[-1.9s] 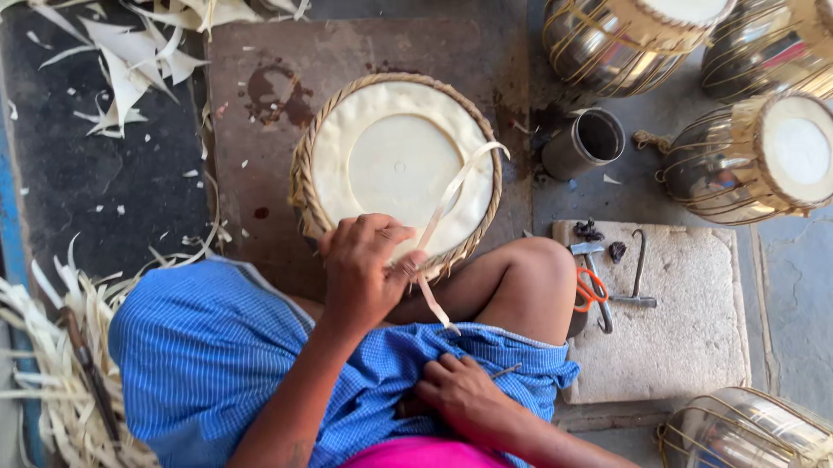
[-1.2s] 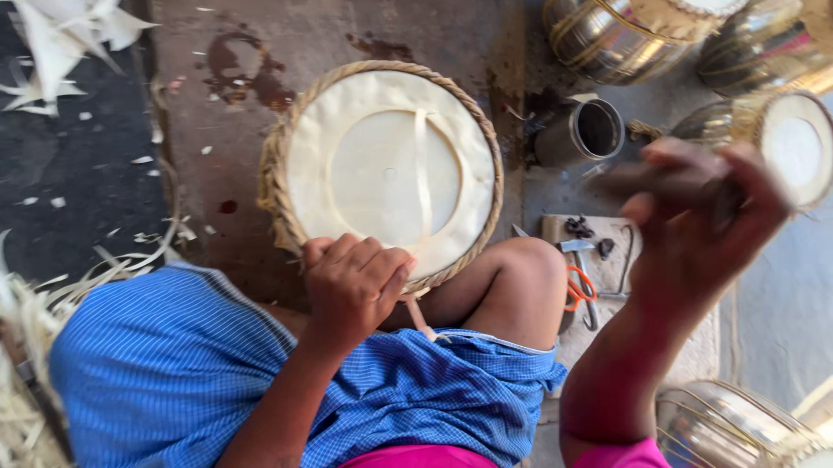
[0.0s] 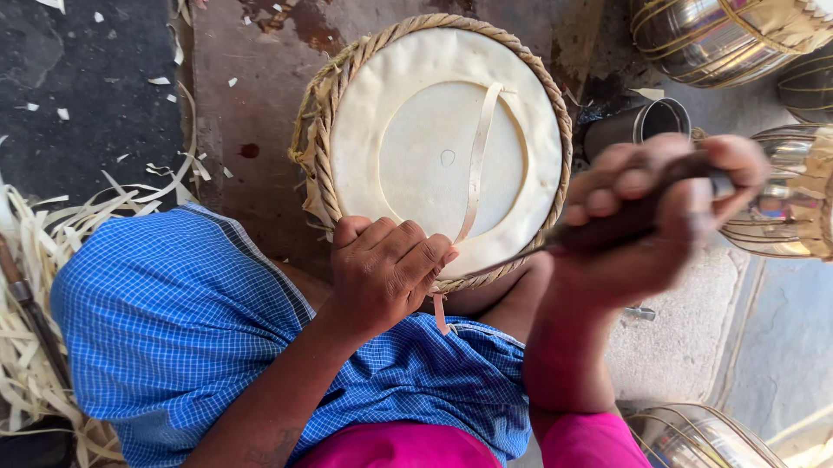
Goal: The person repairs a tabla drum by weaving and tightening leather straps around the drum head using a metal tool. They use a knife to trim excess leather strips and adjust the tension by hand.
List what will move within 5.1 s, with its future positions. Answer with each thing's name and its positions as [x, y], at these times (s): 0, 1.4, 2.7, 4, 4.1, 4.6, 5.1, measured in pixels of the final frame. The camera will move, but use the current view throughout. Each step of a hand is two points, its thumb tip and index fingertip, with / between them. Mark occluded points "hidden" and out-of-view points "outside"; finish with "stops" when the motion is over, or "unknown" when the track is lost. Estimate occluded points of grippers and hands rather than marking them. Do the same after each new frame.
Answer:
wooden-handled awl: [625, 218] [458, 224] [458, 224] [458, 224] [458, 224] [458, 224] hidden
short pale leather strip: [440, 313] [435, 301] [414, 300] [392, 311] [388, 312] hidden hidden
left hand: [455, 251]/[445, 243] [413, 266]/[431, 236] [414, 312]/[416, 260] [386, 304]/[391, 253] [380, 315]/[360, 294] [358, 268]/[358, 259] unknown
right hand: [697, 197]/[701, 175] [454, 311]/[455, 309] [412, 316]/[411, 312] [381, 355]/[368, 334] [380, 362]/[366, 349] [339, 354]/[332, 370] unknown

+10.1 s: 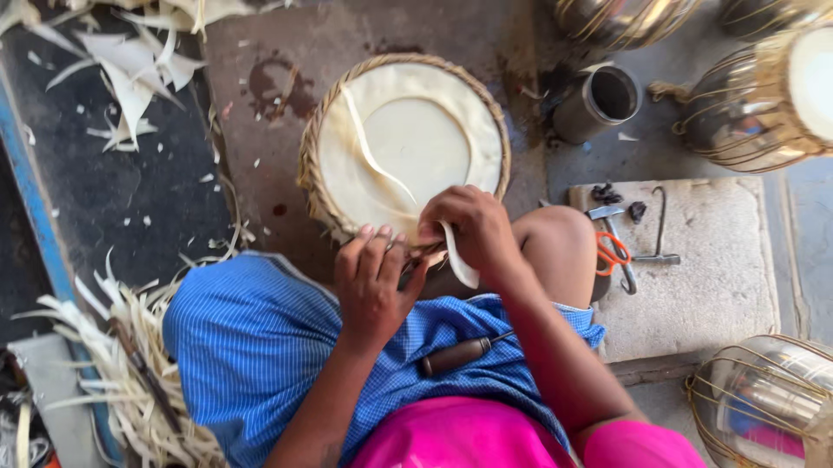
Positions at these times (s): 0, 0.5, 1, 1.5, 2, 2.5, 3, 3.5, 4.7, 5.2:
wooden-handled awl: [459, 355] [463, 350] [509, 276] [549, 175] [488, 163] [445, 138] [541, 258] [556, 243] [458, 142] [549, 281]
short pale leather strip: [458, 257] [438, 182] stops
left hand: [426, 257]/[402, 237] [429, 259]/[412, 236] [449, 257]/[428, 239] [448, 261]/[431, 244] [452, 262]/[434, 247] [452, 261]/[434, 248] [453, 260]/[437, 254] stops
right hand: [437, 218]/[436, 212] [443, 363]/[441, 345] [506, 299]/[475, 261] [595, 199]/[567, 162] [569, 180]/[549, 153] [490, 177]/[504, 142] [570, 291]/[528, 255] [598, 283]/[559, 245] [486, 152]/[523, 119] [577, 320]/[538, 273]

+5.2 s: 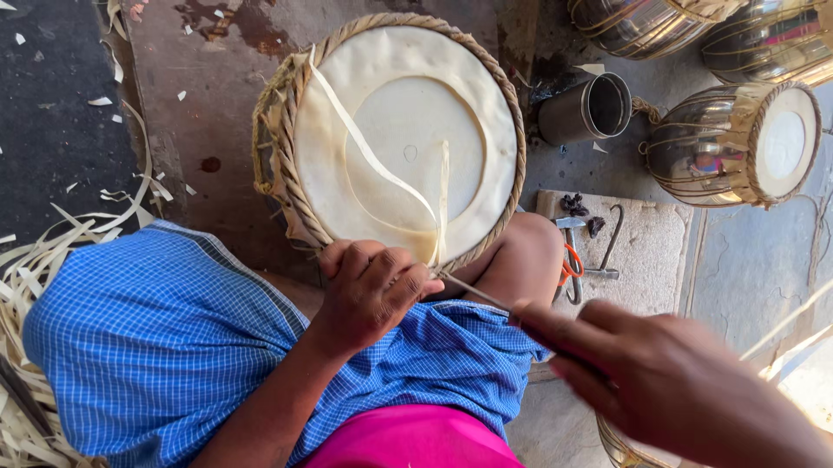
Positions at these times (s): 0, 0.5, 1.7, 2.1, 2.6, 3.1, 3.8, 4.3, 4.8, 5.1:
wooden-handled awl: [553, 338] [513, 363] [443, 342] [447, 356] [447, 356] [447, 356] [449, 356] [430, 331] stops
long pale leather strip: [374, 162] [374, 162] [351, 168] [418, 253] [441, 288] [425, 274] [400, 213] [400, 205] stops
left hand: [440, 284]/[424, 279] [439, 283]/[425, 282] [426, 243]/[409, 234] [435, 251]/[429, 243] [419, 245]/[417, 236] [463, 327]/[451, 319] [417, 267]/[396, 275] [405, 249]/[389, 255] [412, 246]/[394, 253] [411, 246]/[394, 252]
right hand: [565, 373]/[528, 310] [506, 390]/[506, 337] [461, 336]/[427, 296] [485, 278]/[451, 286] [466, 338]/[454, 328] [453, 318]/[463, 289] [445, 328]/[468, 277] [409, 339]/[410, 287] stops

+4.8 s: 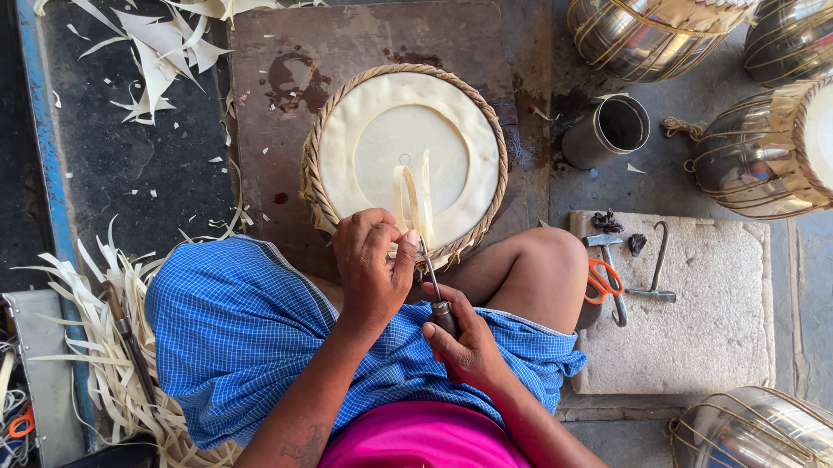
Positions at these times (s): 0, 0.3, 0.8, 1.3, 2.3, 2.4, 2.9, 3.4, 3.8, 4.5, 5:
wooden-handled awl: [444, 322] [442, 322] [443, 321] [442, 318] [486, 392] [493, 385] [493, 385] [493, 385] [493, 385] [636, 347] [539, 244]
long pale leather strip: [404, 198] [406, 198] [411, 202] [409, 202] [426, 216] [425, 217] [489, 321] [481, 325] [464, 301] stops
left hand: [415, 233]/[401, 240] [417, 234]/[403, 241] [419, 243]/[404, 249] [416, 242]/[402, 246] [418, 251]/[412, 247] [416, 252]/[412, 246] [413, 252]/[408, 235] [418, 270]/[413, 254] [428, 273]/[423, 247] [426, 265]/[421, 243] [431, 272]/[427, 253]
right hand: [423, 327]/[426, 285] [422, 327]/[425, 285] [425, 327]/[424, 286] [428, 325]/[424, 284] [453, 351]/[451, 323] [447, 308]/[450, 281] [557, 339]/[540, 329] [439, 285]/[436, 303] [494, 311]/[494, 304] [650, 364]/[661, 306] [596, 271]/[612, 227]

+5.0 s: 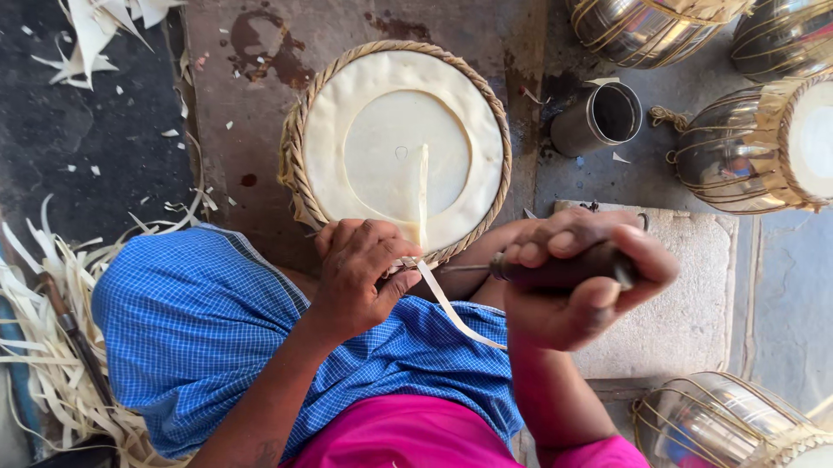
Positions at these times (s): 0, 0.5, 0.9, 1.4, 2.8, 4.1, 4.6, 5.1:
wooden-handled awl: [553, 269] [528, 277] [522, 335] [518, 306] [472, 338] [453, 345] [453, 345] [448, 333]
short pale leather strip: [423, 195] [423, 195] [423, 195] [423, 195] [423, 195] [444, 265] [443, 275] [423, 269]
left hand: [420, 275]/[417, 255] [424, 275]/[421, 259] [432, 287]/[422, 260] [428, 271]/[422, 257] [430, 264]/[418, 260] [431, 247]/[425, 240] [443, 288]/[434, 289] [403, 251]/[392, 248]
right hand: [611, 298]/[626, 247] [535, 311]/[591, 285] [525, 362]/[522, 313] [520, 330]/[502, 285] [460, 347]/[466, 307] [451, 267]/[436, 279] [453, 294]/[436, 261] [431, 362]/[443, 300]

